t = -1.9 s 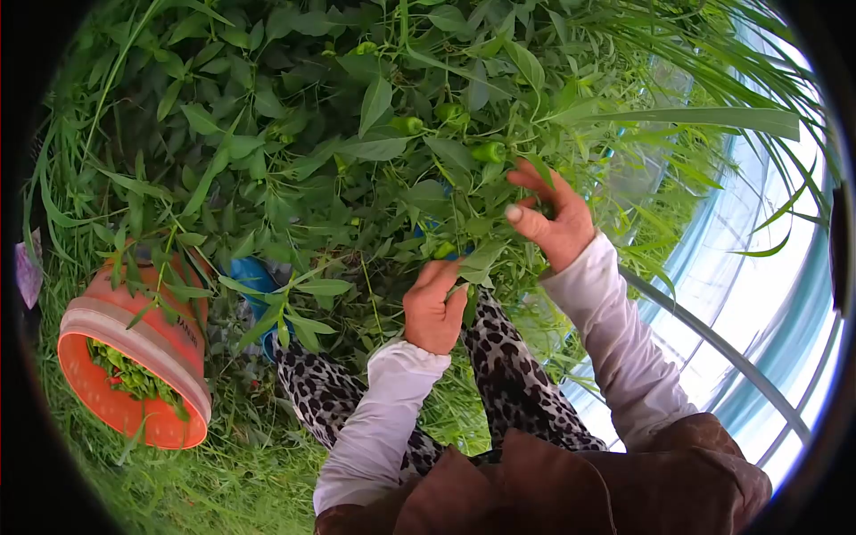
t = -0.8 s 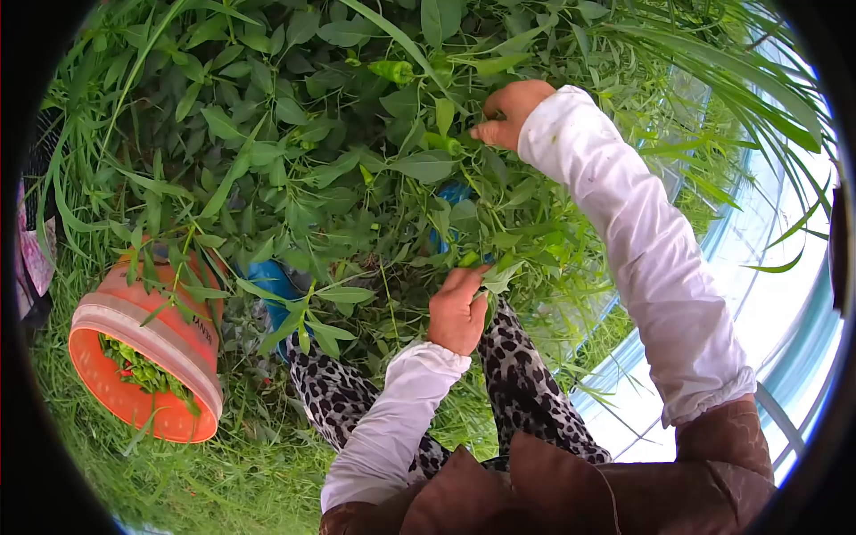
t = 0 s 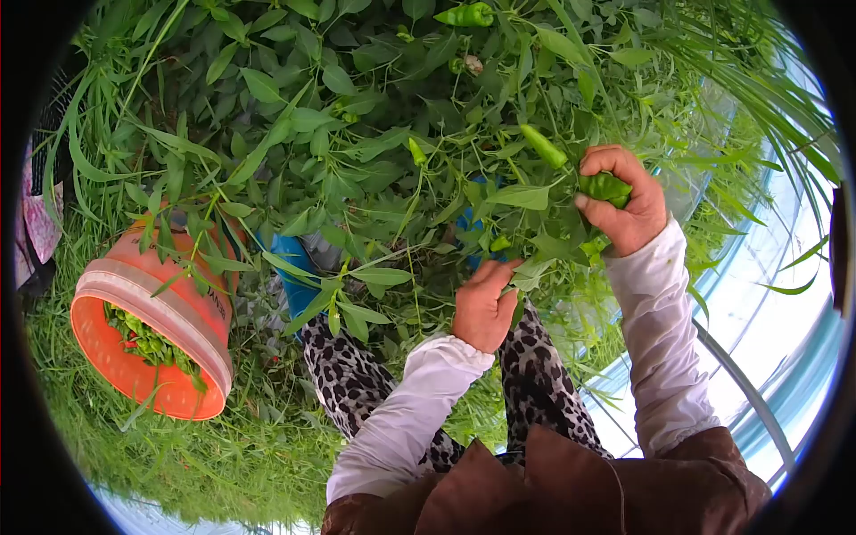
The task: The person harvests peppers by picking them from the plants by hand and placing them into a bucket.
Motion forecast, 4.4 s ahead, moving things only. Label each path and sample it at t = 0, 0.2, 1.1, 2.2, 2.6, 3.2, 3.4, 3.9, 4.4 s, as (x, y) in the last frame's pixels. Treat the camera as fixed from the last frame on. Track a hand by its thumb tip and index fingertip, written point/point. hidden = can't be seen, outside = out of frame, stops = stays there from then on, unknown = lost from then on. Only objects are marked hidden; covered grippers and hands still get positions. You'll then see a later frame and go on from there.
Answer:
handful of green peppers: (605, 189) (617, 205) (462, 23) (498, 83) (524, 89) (587, 84) (580, 96) (593, 124) (389, 389)
left hand: (511, 291)/(520, 262) (511, 294)/(520, 266) (495, 291)/(499, 270) (513, 289)/(518, 267) (507, 285)/(513, 264) (505, 287)/(509, 268) stops
right hand: (583, 202)/(588, 176) (585, 230)/(594, 203) (489, 33)/(460, 2) (497, 102)/(506, 72) (514, 105)/(519, 80) (589, 98)/(570, 74) (575, 111)/(566, 81) (563, 131)/(563, 93) (340, 371)/(272, 303)

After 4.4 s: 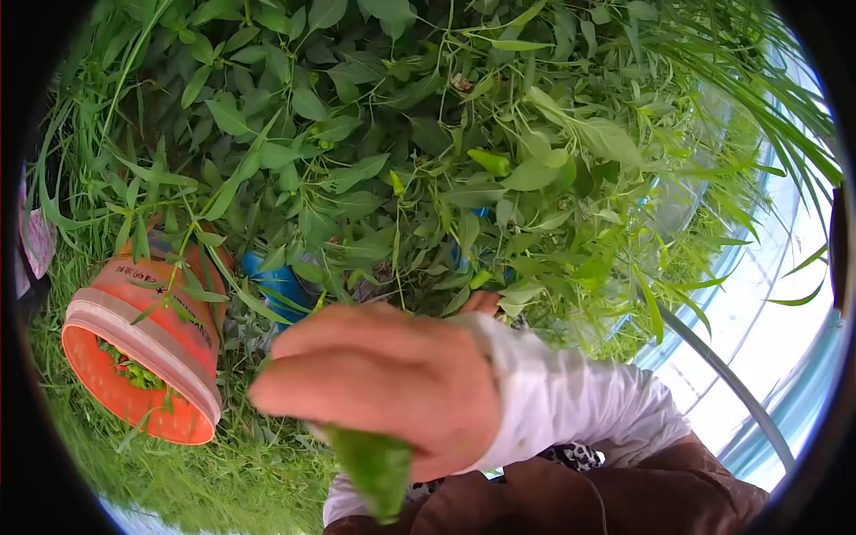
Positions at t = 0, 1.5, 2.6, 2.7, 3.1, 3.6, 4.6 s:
handful of green peppers: hidden hidden (505, 38) (507, 46) (541, 141) (141, 435) hidden
left hand: (497, 317)/(502, 299) (500, 316)/(506, 292) (498, 309)/(499, 290) (500, 309)/(501, 288) (497, 311)/(500, 291) (479, 320)/(472, 301) (360, 292)/(354, 276)
right hand: (321, 439)/(238, 384) (498, 91)/(479, 56) (505, 73)/(474, 18) (509, 76)/(486, 31) (529, 150)/(512, 110) (204, 486)/(140, 446) (372, 167)/(358, 143)

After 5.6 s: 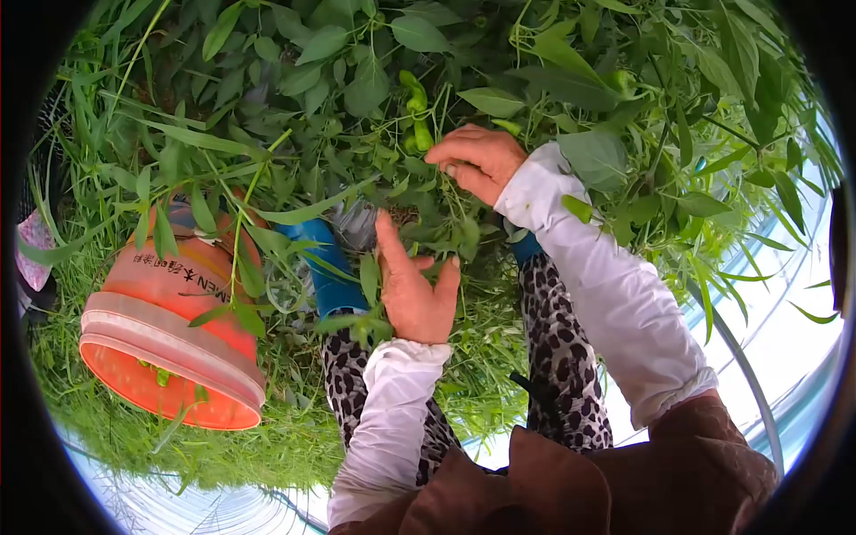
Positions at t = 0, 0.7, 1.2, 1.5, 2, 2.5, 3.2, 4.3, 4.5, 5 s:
green pepper: (421, 134) (459, 172) (483, 198) (479, 195) (488, 215) hidden hidden hidden hidden hidden
left hand: (440, 256)/(373, 215) (459, 253)/(438, 223) (503, 231)/(469, 178) (479, 212)/(467, 185) (491, 221)/(478, 199) (491, 227)/(476, 208) (491, 198)/(485, 183) (450, 181)/(419, 157) (474, 213)/(446, 182) (544, 216)/(531, 199)
right hand: (453, 170)/(436, 159) (448, 122)/(436, 119) (507, 150)/(494, 150) (540, 174)/(519, 168) (561, 242)/(554, 225) (484, 171)/(490, 164) (529, 184)/(528, 175) (539, 144)/(521, 117) (537, 142)/(515, 114) (598, 211)/(587, 169)

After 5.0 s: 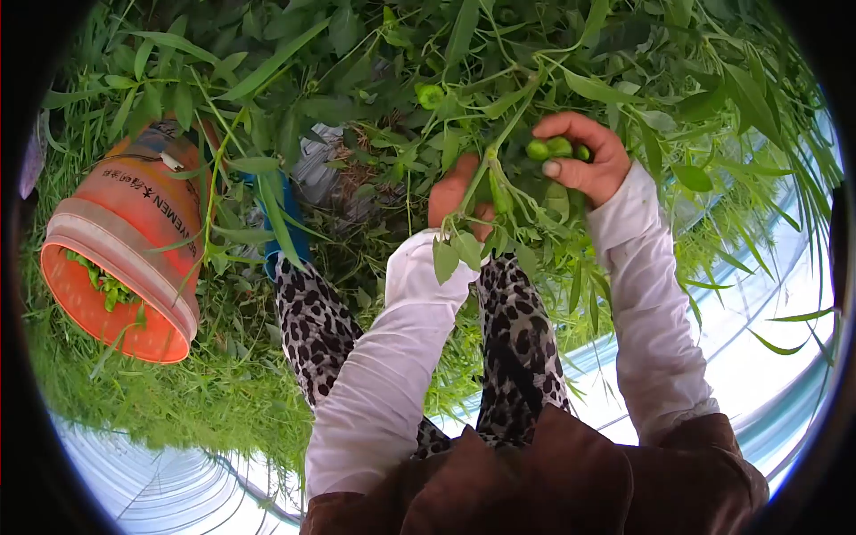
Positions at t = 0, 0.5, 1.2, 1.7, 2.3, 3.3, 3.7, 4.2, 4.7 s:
handful of green peppers: (556, 148) (103, 351) hidden hidden hidden hidden hidden hidden hidden
handful of green peppers: hidden hidden (449, 68) (487, 62) (548, 56) hidden hidden hidden hidden
left hand: (497, 183)/(487, 166) (449, 188)/(431, 171) (538, 178)/(521, 153) (528, 183)/(515, 159) (512, 186)/(512, 168) (498, 177)/(507, 175) (492, 175)/(506, 169) (200, 349)/(133, 342) (145, 300)/(102, 269)
right hand: (545, 172)/(540, 132) (142, 325)/(128, 292) (462, 93)/(441, 46) (477, 88)/(423, 69) (513, 63)/(511, 58) (502, 134)/(488, 109) (484, 144)/(462, 114) (505, 157)/(506, 136) (515, 159)/(520, 137)

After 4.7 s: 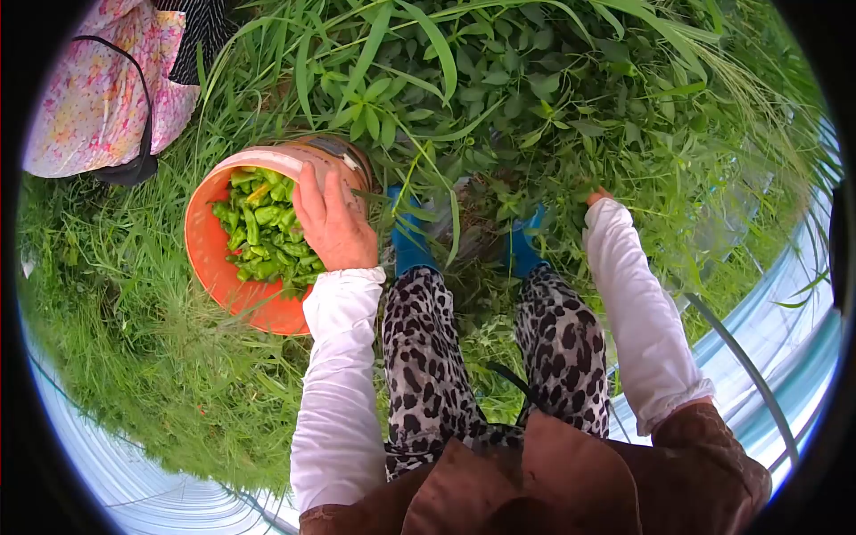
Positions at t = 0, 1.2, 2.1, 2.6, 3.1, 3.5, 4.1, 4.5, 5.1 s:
orange plastic bucket: (274, 233) (293, 197) (391, 214) stops
left hand: (344, 209)/(336, 169) (351, 143)/(345, 105) (580, 185)/(580, 179) (605, 186)/(634, 186) (600, 89)/(624, 85) (644, 49)/(640, 47) (628, 85)/(638, 105) (620, 218)/(628, 199) (559, 252)/(575, 241)
right hand: (578, 186)/(580, 174) (488, 99)/(490, 80) (686, 154)/(690, 139) (695, 112)/(699, 97) (617, 244)/(624, 226) (600, 275)/(604, 257) (624, 172)/(636, 164) (643, 191)/(649, 179) (559, 285)/(563, 268)

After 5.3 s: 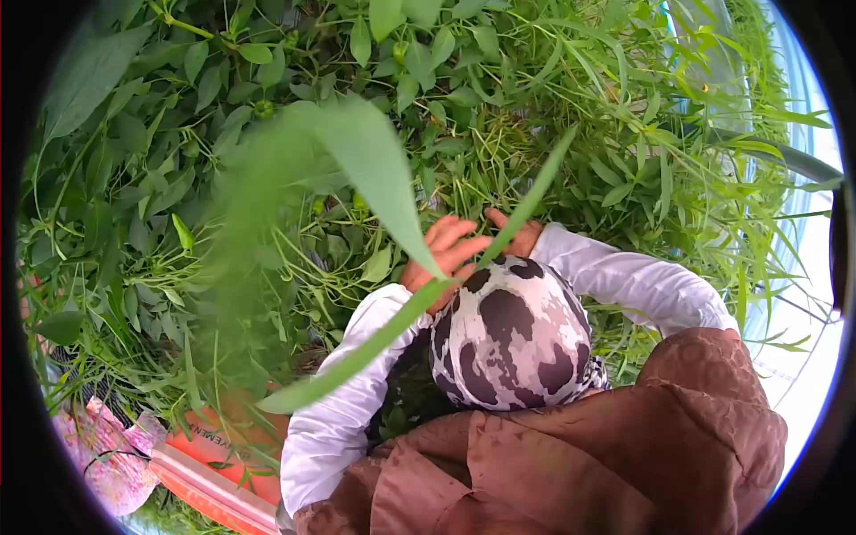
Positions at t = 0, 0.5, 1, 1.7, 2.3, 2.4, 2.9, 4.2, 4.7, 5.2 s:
left hand: (474, 266)/(488, 238) (468, 300)/(472, 287) (398, 240)/(401, 217) (383, 224)/(381, 202) (392, 223)/(386, 203) (391, 224)/(386, 204) (385, 221)/(381, 203) (360, 213)/(357, 195) (349, 219)/(348, 203) (365, 214)/(361, 198)
right hand: (504, 257)/(488, 242) (427, 132)/(417, 120) (402, 39)/(401, 30) (407, 38)/(404, 28) (402, 29)/(397, 19) (399, 27)/(393, 18) (427, 70)/(418, 62) (470, 163)/(413, 130) (371, 136)/(362, 105) (382, 140)/(379, 120)

